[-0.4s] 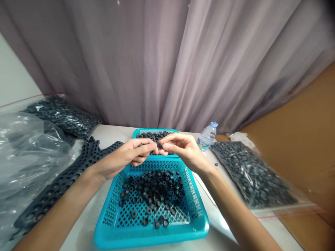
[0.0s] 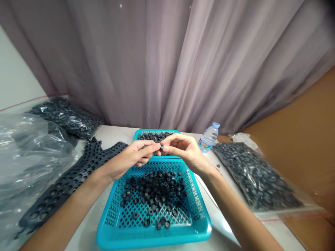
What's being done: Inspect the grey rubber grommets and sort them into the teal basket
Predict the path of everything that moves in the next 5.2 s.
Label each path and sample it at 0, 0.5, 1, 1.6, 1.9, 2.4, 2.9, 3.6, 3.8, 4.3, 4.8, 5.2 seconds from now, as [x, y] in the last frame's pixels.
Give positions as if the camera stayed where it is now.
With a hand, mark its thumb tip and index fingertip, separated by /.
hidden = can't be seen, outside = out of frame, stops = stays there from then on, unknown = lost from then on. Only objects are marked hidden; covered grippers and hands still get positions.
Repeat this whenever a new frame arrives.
handful of grey rubber grommets: hidden hidden hidden [143, 154] [145, 155] [147, 157] [146, 153] [143, 147] [143, 147] [145, 148] stops
grey rubber grommet: [162, 149] [161, 147] [162, 149] [163, 165] hidden hidden hidden hidden hidden hidden hidden hidden
grey rubber grommet: hidden hidden hidden hidden hidden hidden [157, 150] [160, 148] [162, 145] [163, 147] [163, 150] [164, 150]
left hand: [160, 144]/[158, 155] [159, 147]/[160, 154] [158, 143]/[145, 155] [151, 138]/[152, 144] [147, 143]/[149, 146] [150, 143]/[152, 147] [160, 144]/[160, 152] [160, 146]/[161, 149] [160, 145]/[160, 149] [162, 147]/[160, 151] [163, 150]/[162, 151] [162, 150]/[163, 149]
right hand: [165, 149]/[164, 145] [163, 156]/[161, 142] [166, 154]/[160, 145] [167, 169]/[165, 168] [154, 169]/[154, 161] [153, 158]/[151, 155] [161, 155]/[157, 149] [162, 153]/[159, 144] [170, 141]/[162, 143] [167, 147]/[167, 147] [165, 156]/[164, 146] [166, 156]/[163, 148]

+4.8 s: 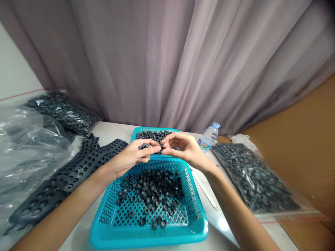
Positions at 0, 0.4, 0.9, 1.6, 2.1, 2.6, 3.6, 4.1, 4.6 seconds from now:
left hand: [161, 148]/[160, 149] [161, 148]/[162, 147] [157, 140]/[158, 148] [154, 135]/[156, 152] [156, 137]/[144, 148] [155, 141]/[154, 147] stops
right hand: [163, 154]/[163, 144] [164, 154]/[161, 147] [166, 154]/[163, 147] [149, 154]/[149, 150] [159, 145]/[159, 145] [158, 148]/[156, 142] [160, 145]/[157, 143] [159, 144]/[159, 143] [163, 140]/[159, 142]

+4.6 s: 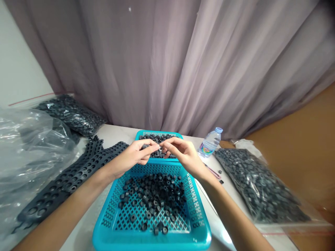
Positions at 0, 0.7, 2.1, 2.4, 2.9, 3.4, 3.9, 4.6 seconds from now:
handful of grey rubber grommets: [144, 147] [152, 158] [149, 151] [148, 150] [147, 148] [146, 145] [146, 146] [150, 152]
grey rubber grommet: [161, 148] [172, 140] hidden hidden hidden hidden hidden hidden
left hand: [160, 146]/[159, 150] [167, 156]/[164, 164] [158, 141]/[157, 154] [159, 143]/[154, 150] [159, 144]/[154, 150] [160, 145]/[157, 150] [160, 146]/[158, 150] [156, 147]/[161, 154]
right hand: [166, 144]/[162, 146] [174, 138]/[172, 140] [162, 146]/[162, 148] [166, 146]/[164, 147] [165, 148]/[163, 147] [165, 148]/[162, 146] [167, 146]/[164, 146] [211, 171]/[210, 171]

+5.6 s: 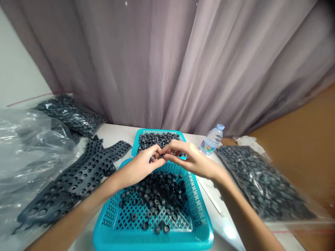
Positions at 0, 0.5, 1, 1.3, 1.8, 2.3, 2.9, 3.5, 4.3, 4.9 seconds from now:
handful of grey rubber grommets: [152, 159] hidden hidden hidden hidden hidden [142, 155] [146, 154] [147, 153] hidden
grey rubber grommet: [162, 155] [166, 154] [166, 153] [165, 155] [165, 152] [162, 150] [162, 149] [163, 153] [164, 154] [171, 180]
left hand: [168, 159]/[164, 160] [167, 154]/[163, 159] [164, 151]/[162, 157] [164, 153]/[162, 160] [162, 152]/[160, 158] [159, 148]/[160, 150] [157, 145]/[159, 146] [159, 142]/[162, 146] [159, 142]/[159, 150] [164, 148]/[160, 155]
right hand: [166, 159]/[161, 156] [171, 155]/[168, 153] [171, 156]/[166, 149] [169, 159]/[167, 155] [169, 155]/[165, 154] [166, 153]/[162, 148] [167, 151]/[162, 147] [168, 156]/[161, 151] [169, 155]/[162, 152] [174, 182]/[171, 183]

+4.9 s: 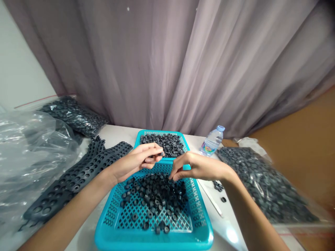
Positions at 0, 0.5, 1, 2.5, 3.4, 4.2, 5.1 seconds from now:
handful of grey rubber grommets: hidden hidden hidden hidden [155, 160] [147, 156] [148, 156]
left hand: [164, 148]/[160, 156] [167, 152]/[163, 158] [164, 148]/[164, 155] [164, 154]/[170, 158] [153, 133]/[169, 151] [156, 136]/[163, 149] [155, 136]/[160, 149]
right hand: [174, 182]/[171, 183] [169, 161]/[165, 153] [169, 157]/[167, 156] [170, 165]/[167, 156] [156, 163]/[156, 158] [164, 153]/[164, 155] [153, 161]/[157, 156]

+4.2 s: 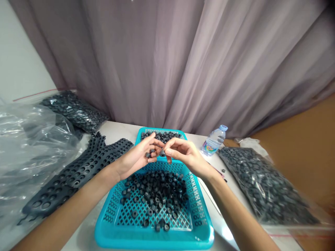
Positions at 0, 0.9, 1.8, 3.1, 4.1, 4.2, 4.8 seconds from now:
handful of grey rubber grommets: [149, 153] [150, 154] [149, 150] [150, 149] [155, 157] [157, 156] [160, 158]
grey rubber grommet: hidden hidden [159, 150] [177, 162] hidden hidden hidden
left hand: [159, 134]/[165, 147] [157, 134]/[162, 147] [155, 133]/[162, 144] [156, 146]/[160, 144] [166, 151]/[174, 148] [166, 150]/[177, 148] [165, 147]/[179, 149]
right hand: [167, 151]/[166, 153] [155, 158]/[159, 154] [162, 149]/[160, 154] [180, 163]/[180, 165] [189, 150]/[190, 152] [189, 147]/[189, 150] [174, 153]/[173, 156]

